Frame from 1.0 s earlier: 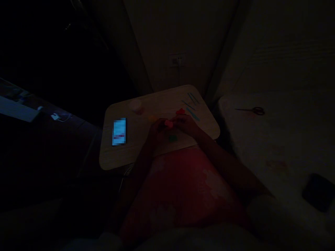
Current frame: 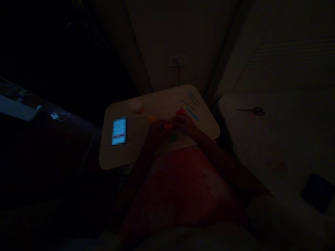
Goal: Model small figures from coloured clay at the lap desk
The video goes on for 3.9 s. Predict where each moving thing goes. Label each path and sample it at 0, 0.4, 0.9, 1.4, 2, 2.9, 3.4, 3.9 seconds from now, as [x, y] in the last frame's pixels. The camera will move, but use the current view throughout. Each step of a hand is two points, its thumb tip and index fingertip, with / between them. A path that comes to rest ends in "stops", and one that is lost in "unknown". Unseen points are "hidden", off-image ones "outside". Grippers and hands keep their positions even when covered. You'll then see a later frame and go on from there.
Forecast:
right hand: [170, 123]/[173, 123] [170, 124]/[172, 125] [168, 128]/[167, 129] [169, 128]/[171, 130] [169, 125]/[170, 129] [169, 125]/[173, 128] [167, 129]/[169, 130] [170, 121]/[176, 125]

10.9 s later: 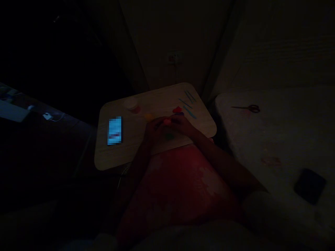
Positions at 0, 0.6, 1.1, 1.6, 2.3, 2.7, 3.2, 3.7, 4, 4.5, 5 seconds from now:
left hand: [167, 122]/[168, 120] [168, 124]/[168, 123] [168, 123]/[165, 117] [169, 124]/[167, 126] [168, 123]/[166, 120] [169, 124]/[168, 123] [167, 125]/[167, 127] [165, 120]/[162, 118] [165, 122]/[160, 120] [166, 122]/[166, 121] [168, 122]/[166, 125]
right hand: [166, 124]/[166, 124] [166, 121]/[167, 125] [166, 124]/[166, 123] [166, 123]/[167, 126] [167, 123]/[166, 121] [166, 124]/[167, 122] [166, 124]/[167, 125] [167, 123]/[167, 122] [167, 125]/[169, 124] [165, 127]/[163, 118] [165, 126]/[167, 123]

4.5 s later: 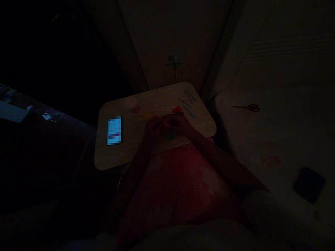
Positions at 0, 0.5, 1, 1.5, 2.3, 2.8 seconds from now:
left hand: [166, 122]/[166, 121] [168, 121]/[165, 125] [167, 122]/[164, 129] [169, 123]/[167, 129] [169, 122]/[166, 126] [169, 122]/[167, 129]
right hand: [165, 126]/[162, 118] [165, 125]/[166, 123] [163, 125]/[167, 128] [165, 123]/[170, 129] [165, 124]/[169, 127] [164, 126]/[167, 128]

